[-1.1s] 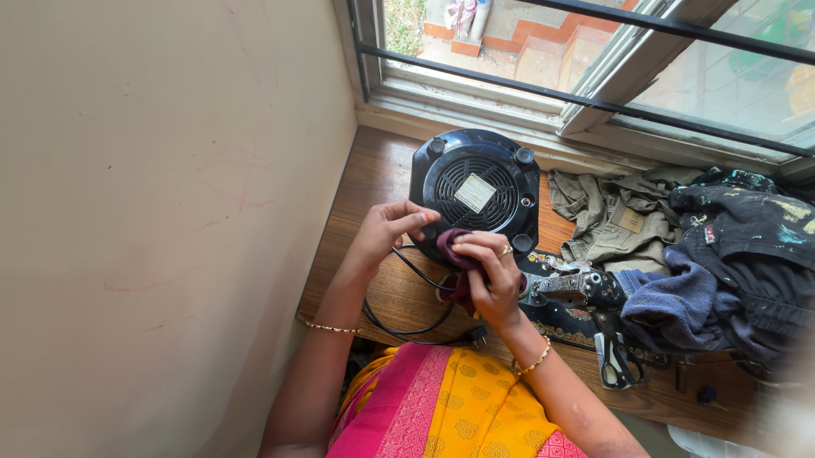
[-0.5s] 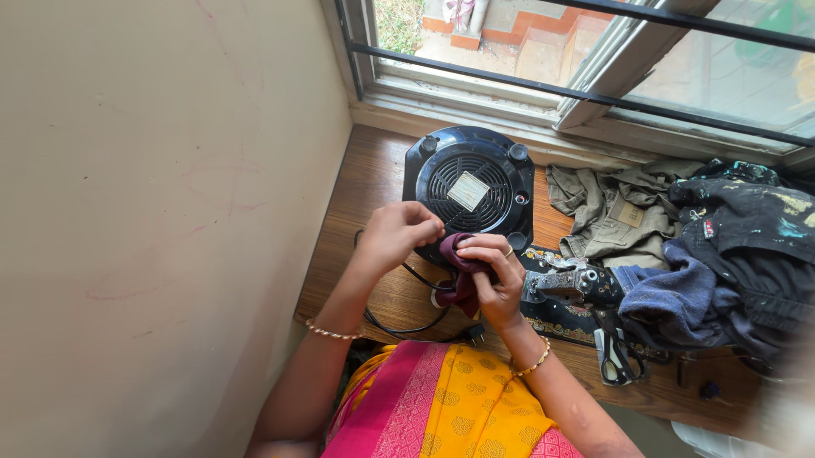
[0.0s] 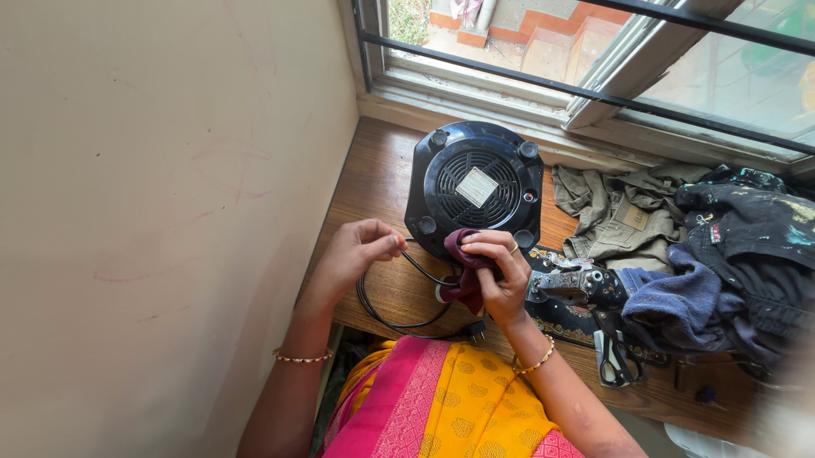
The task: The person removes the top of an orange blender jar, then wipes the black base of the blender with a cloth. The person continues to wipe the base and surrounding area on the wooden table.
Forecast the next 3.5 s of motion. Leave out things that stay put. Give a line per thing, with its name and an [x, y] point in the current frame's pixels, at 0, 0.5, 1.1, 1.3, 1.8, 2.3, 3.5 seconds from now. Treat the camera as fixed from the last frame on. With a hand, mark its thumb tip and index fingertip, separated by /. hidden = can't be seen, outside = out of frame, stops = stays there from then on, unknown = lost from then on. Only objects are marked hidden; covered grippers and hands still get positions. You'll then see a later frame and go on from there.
left hand: [397, 237]/[401, 243] [365, 207]/[364, 207] [363, 189]/[355, 207] [373, 200]/[369, 198] [433, 241]/[432, 215] [399, 221]/[395, 218] [413, 50]/[408, 42]

